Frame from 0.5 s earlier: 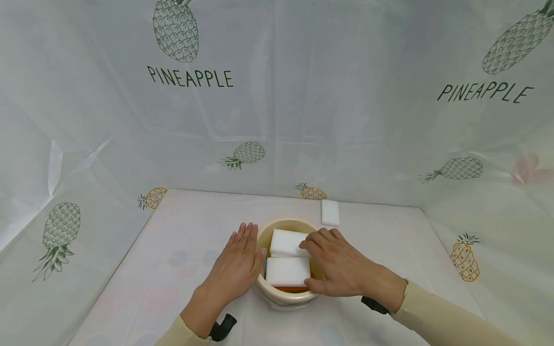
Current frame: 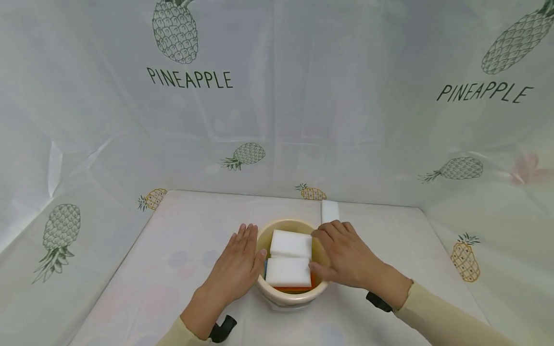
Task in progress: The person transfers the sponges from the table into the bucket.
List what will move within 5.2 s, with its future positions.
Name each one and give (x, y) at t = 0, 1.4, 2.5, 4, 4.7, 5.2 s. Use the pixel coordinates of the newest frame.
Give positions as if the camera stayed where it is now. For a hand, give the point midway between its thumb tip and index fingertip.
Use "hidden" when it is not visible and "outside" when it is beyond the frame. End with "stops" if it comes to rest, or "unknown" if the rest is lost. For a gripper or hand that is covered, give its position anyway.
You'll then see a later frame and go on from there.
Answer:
white rectangular sponge: (330, 212) (330, 211) (338, 212) (335, 210) (328, 210) (313, 221)
right hand: (315, 251) (334, 222) (349, 225) (351, 219) (346, 217) (330, 229)

